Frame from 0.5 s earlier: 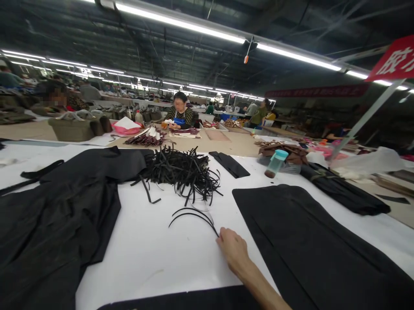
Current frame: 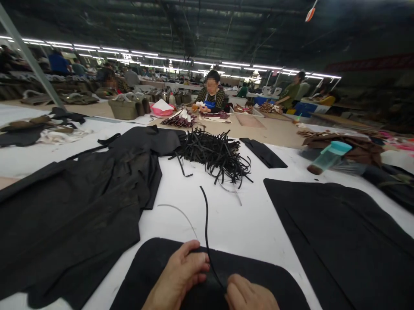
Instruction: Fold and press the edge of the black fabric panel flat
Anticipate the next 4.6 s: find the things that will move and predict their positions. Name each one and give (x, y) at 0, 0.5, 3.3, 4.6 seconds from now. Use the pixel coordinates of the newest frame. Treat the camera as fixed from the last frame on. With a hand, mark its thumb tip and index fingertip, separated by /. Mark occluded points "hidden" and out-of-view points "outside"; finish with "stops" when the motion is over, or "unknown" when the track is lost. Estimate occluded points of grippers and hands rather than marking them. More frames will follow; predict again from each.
thin black strip: (214, 223) (195, 279) (214, 287) (216, 289)
thin black strip: (210, 265) (190, 284) (143, 271) (146, 281)
left hand: (204, 255)/(200, 246) (190, 257)/(196, 258) (167, 270)/(157, 280) (159, 272)/(158, 278)

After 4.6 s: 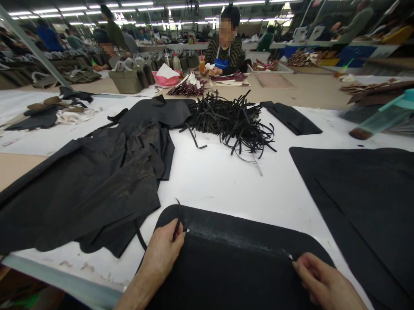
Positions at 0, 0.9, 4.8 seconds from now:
thin black strip: (169, 239) hidden (238, 239)
left hand: (180, 233)/(180, 237) (209, 274)/(230, 264) (184, 222)/(184, 231)

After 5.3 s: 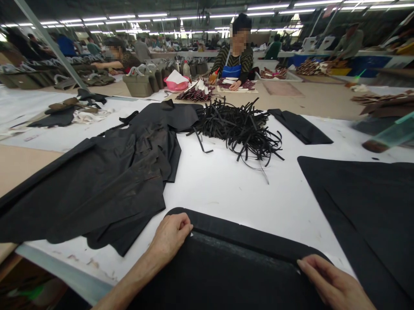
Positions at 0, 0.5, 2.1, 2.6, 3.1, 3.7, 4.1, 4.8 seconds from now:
black rounded fabric panel with slit: (230, 276) (230, 276) (230, 276) (230, 276) (230, 276) (230, 276) (230, 276) (238, 287)

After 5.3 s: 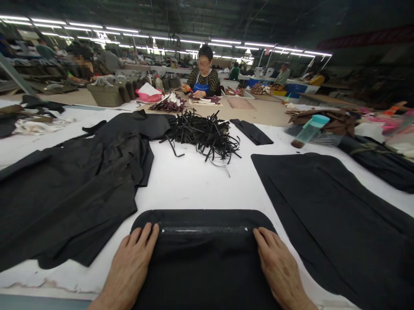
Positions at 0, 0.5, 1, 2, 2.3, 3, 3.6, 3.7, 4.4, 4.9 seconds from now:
black rounded fabric panel with slit: (204, 265) (209, 272) (211, 269) (209, 262) (210, 261) (210, 269) (202, 272) (202, 273) (199, 269) (201, 266)
left hand: (136, 246)/(157, 228) (142, 248)/(162, 228) (146, 246)/(161, 226) (206, 276)/(218, 257) (207, 271)/(219, 257) (223, 246)/(229, 251) (165, 243)/(173, 247) (164, 243)/(173, 245) (186, 239)/(192, 248) (186, 250)/(194, 247)
right hand: (265, 246)/(255, 232) (279, 262)/(274, 249) (278, 257)/(267, 243) (223, 221)/(225, 224) (229, 211)/(229, 216) (240, 227)/(230, 222) (240, 245)/(234, 251) (240, 245)/(233, 249) (213, 243)/(207, 247) (213, 250)/(207, 248)

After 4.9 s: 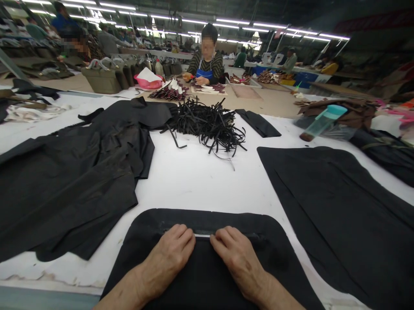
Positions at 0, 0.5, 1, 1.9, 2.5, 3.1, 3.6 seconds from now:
black rounded fabric panel with slit: (206, 265) (206, 265) (211, 264) (216, 266) (205, 266) (215, 269) (215, 264)
left hand: (188, 245)/(197, 242) (186, 249)/(200, 238) (178, 247)/(196, 241) (172, 252)/(188, 241) (158, 253)/(171, 244) (199, 257)/(216, 249) (206, 252)/(218, 240)
right hand: (216, 245)/(210, 243) (216, 248)/(209, 242) (247, 250)/(237, 244) (271, 262)/(251, 241) (275, 264)/(251, 246) (267, 259)/(250, 250) (231, 256)/(223, 248)

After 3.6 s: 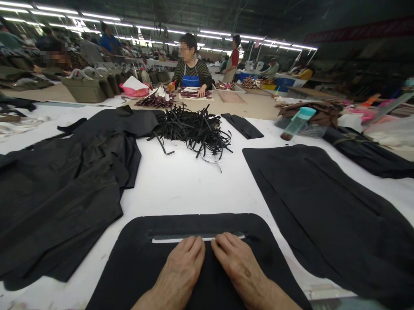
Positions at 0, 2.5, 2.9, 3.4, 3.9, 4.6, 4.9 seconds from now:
black rounded fabric panel with slit: (204, 267) (195, 262) (192, 262) (192, 263) (181, 274) (185, 265) (186, 264)
right hand: (219, 257)/(210, 250) (250, 223)/(246, 227) (219, 231)/(218, 233) (232, 230)/(232, 230) (208, 234)/(206, 240) (168, 241)/(162, 245) (167, 236)/(165, 243)

